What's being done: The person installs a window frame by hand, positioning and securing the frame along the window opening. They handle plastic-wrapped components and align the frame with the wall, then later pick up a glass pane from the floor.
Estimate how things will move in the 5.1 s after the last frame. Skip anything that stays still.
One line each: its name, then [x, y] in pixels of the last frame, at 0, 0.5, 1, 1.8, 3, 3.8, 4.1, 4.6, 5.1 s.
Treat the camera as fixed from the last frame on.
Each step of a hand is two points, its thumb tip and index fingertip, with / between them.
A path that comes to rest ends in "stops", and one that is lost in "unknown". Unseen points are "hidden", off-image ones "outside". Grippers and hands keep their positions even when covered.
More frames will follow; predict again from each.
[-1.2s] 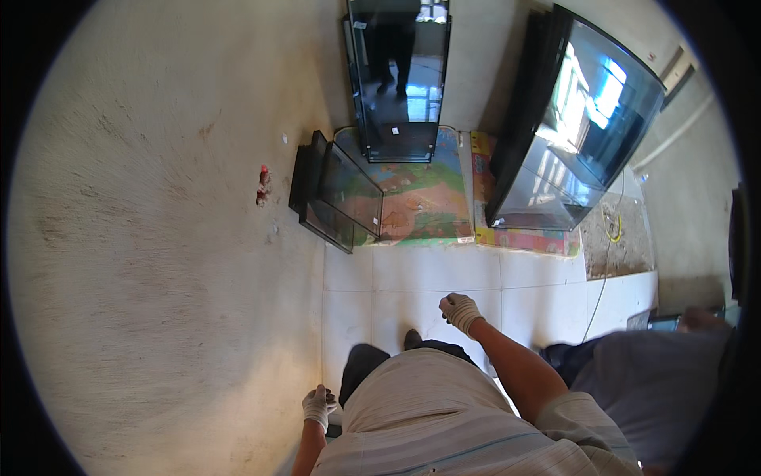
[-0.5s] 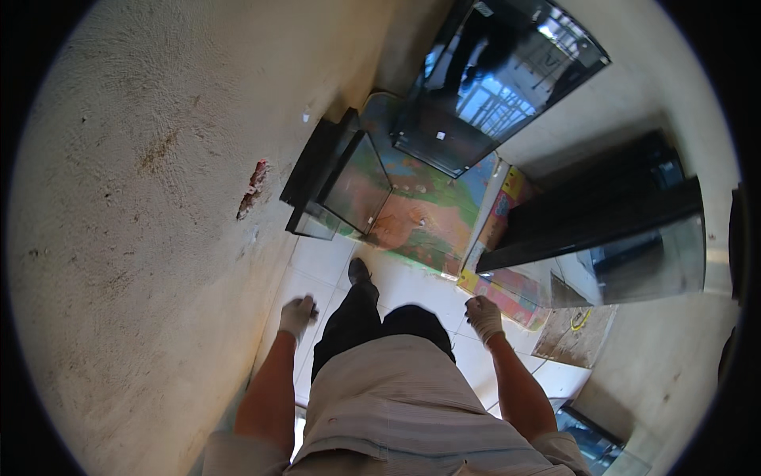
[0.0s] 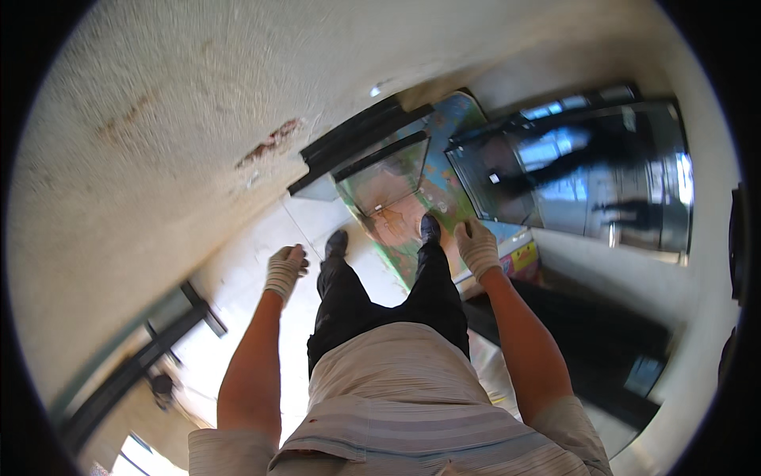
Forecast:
small black-edged glass pane: [384, 176] [390, 172] [385, 171] [416, 237] [430, 255] [437, 251] [440, 254] [415, 281] [326, 340]
left hand: [299, 246]/[304, 255] [397, 294]/[405, 299] [399, 286]/[406, 289] [377, 267]/[402, 254] [390, 278]/[410, 278] [385, 249]/[397, 249] [388, 261]/[398, 259] [377, 329]/[385, 315] [352, 375]/[355, 353]
right hand: [460, 224]/[461, 228] [410, 151]/[403, 134] [398, 154]/[396, 131] [437, 245]/[428, 235] [476, 241]/[483, 235] [444, 206]/[450, 218] [441, 208]/[451, 221] [370, 236]/[389, 230] [259, 338]/[270, 321]

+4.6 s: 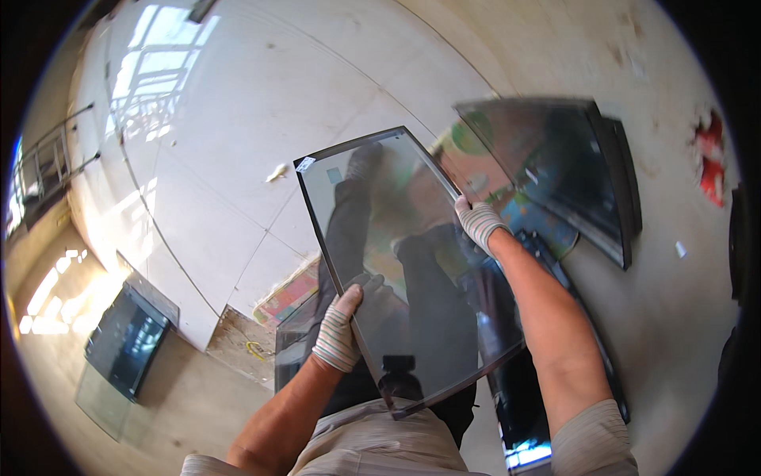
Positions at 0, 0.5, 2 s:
small black-edged glass pane: [402, 264] [205, 206] [90, 272]
left hand: [356, 289]/[375, 278] [276, 331]/[306, 291] unknown
right hand: [461, 195]/[465, 213] [231, 63]/[284, 74] [61, 145]/[71, 120]

